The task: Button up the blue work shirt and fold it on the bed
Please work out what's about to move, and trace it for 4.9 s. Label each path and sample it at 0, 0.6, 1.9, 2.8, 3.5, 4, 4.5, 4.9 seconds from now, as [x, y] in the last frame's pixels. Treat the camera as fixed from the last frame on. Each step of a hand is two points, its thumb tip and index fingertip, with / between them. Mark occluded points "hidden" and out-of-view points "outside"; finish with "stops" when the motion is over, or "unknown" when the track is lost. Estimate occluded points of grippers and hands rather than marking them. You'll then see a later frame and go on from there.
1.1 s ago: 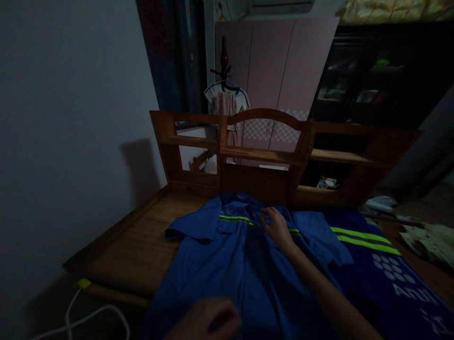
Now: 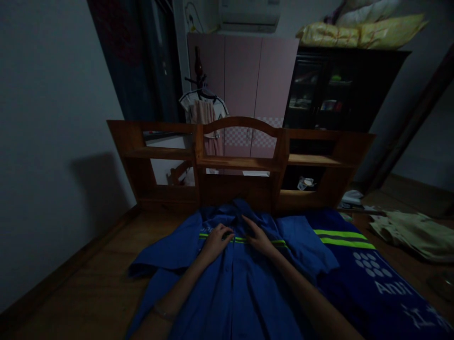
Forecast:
blue work shirt: [233, 281] [235, 273] [237, 274] [236, 279] [235, 280] stops
right hand: [248, 236]/[244, 215] [247, 238]/[240, 239] [242, 233]/[239, 233] stops

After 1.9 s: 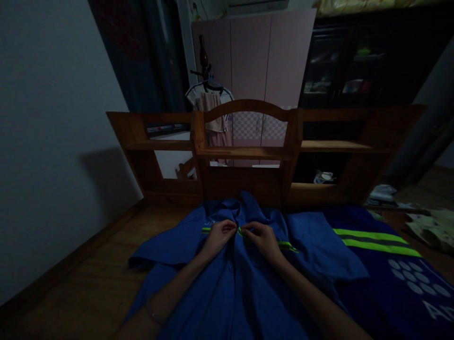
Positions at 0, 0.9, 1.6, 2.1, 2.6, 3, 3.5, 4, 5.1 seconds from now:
blue work shirt: [238, 277] [235, 282] [235, 283] [235, 285] [235, 285] [235, 286] [235, 286] [236, 284] [238, 283]
left hand: [238, 229]/[238, 229] [239, 231]/[236, 232] [237, 231]/[233, 227] [235, 231]/[234, 227] [234, 232]/[233, 226] [236, 232]/[232, 226] [237, 229]/[233, 224] [237, 231]/[235, 225] [190, 205]/[191, 203]
right hand: [245, 230]/[242, 229] [242, 233]/[242, 231] [243, 233]/[241, 230] [244, 234]/[241, 230] [243, 234]/[240, 229] [245, 234]/[241, 228] [246, 233]/[240, 228] [246, 236]/[239, 229] [299, 193]/[298, 192]

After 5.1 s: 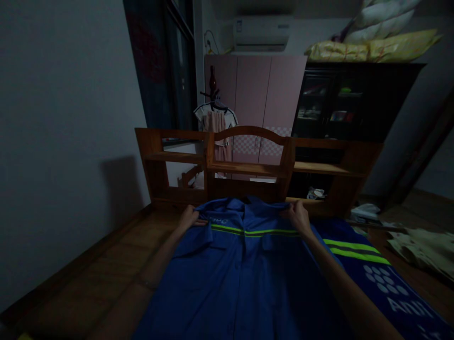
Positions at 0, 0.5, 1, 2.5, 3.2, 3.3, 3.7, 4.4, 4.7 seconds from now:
blue work shirt: [241, 279] [237, 270] [236, 274] [243, 277] [242, 280] [242, 281] stops
left hand: [199, 212]/[199, 210] [211, 216]/[213, 204] [239, 246]/[239, 242] [243, 241]/[246, 240] [248, 242]/[244, 243] [248, 243]/[243, 242] [246, 241]/[241, 240] stops
right hand: [292, 205]/[291, 205] [278, 224]/[272, 217] [250, 248]/[246, 249] [251, 242]/[247, 240] [249, 247]/[248, 246] stops

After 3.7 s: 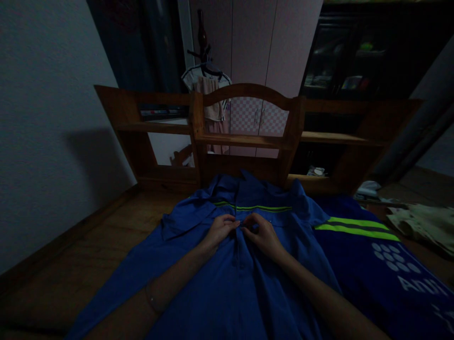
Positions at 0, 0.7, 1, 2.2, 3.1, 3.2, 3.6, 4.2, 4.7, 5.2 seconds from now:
blue work shirt: [238, 263] [238, 265] [239, 266] [239, 268] [239, 268] [240, 267] [237, 260] [241, 262] [250, 243] [247, 251]
left hand: [242, 222]/[237, 220] [241, 222]/[237, 218] [242, 223]/[238, 218] [240, 228]/[243, 219] [244, 230]/[243, 221] [245, 229]/[241, 223] [225, 215]/[219, 194] [187, 212]/[187, 210] [190, 187]/[190, 178] [253, 219]/[250, 215]
right hand: [246, 229]/[244, 224] [244, 229]/[245, 223] [244, 228]/[246, 223] [245, 229]/[245, 226] [248, 228]/[246, 226] [249, 229]/[246, 227] [287, 212]/[287, 210] [322, 223]/[322, 225] [310, 203]/[313, 200] [280, 210]/[273, 200]

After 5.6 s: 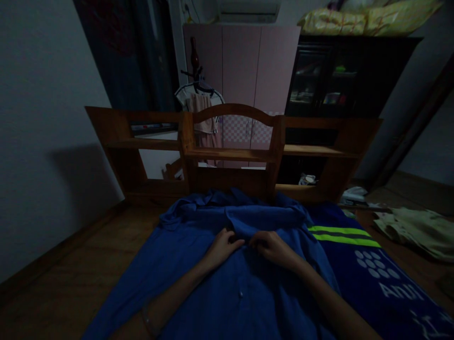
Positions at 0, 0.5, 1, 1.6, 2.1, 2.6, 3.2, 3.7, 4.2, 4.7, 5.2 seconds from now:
blue work shirt: [238, 260] [240, 266] [241, 270] [242, 271] [241, 272] [240, 274] [239, 276] stops
left hand: [243, 241]/[241, 239] [244, 235]/[244, 244] [240, 230]/[243, 236] [245, 242]/[252, 235] [256, 284]/[267, 249] [240, 247]/[245, 259] [233, 250]/[237, 247] [234, 250]/[238, 249] [237, 249]/[238, 248] [241, 241]/[238, 247] [241, 247]/[236, 245]
right hand: [262, 247]/[250, 248] [263, 247]/[249, 245] [259, 245]/[249, 243] [255, 239]/[248, 238] [256, 239]/[250, 240] [255, 244]/[248, 237] [247, 252]/[241, 253] [243, 250]/[242, 249] stops

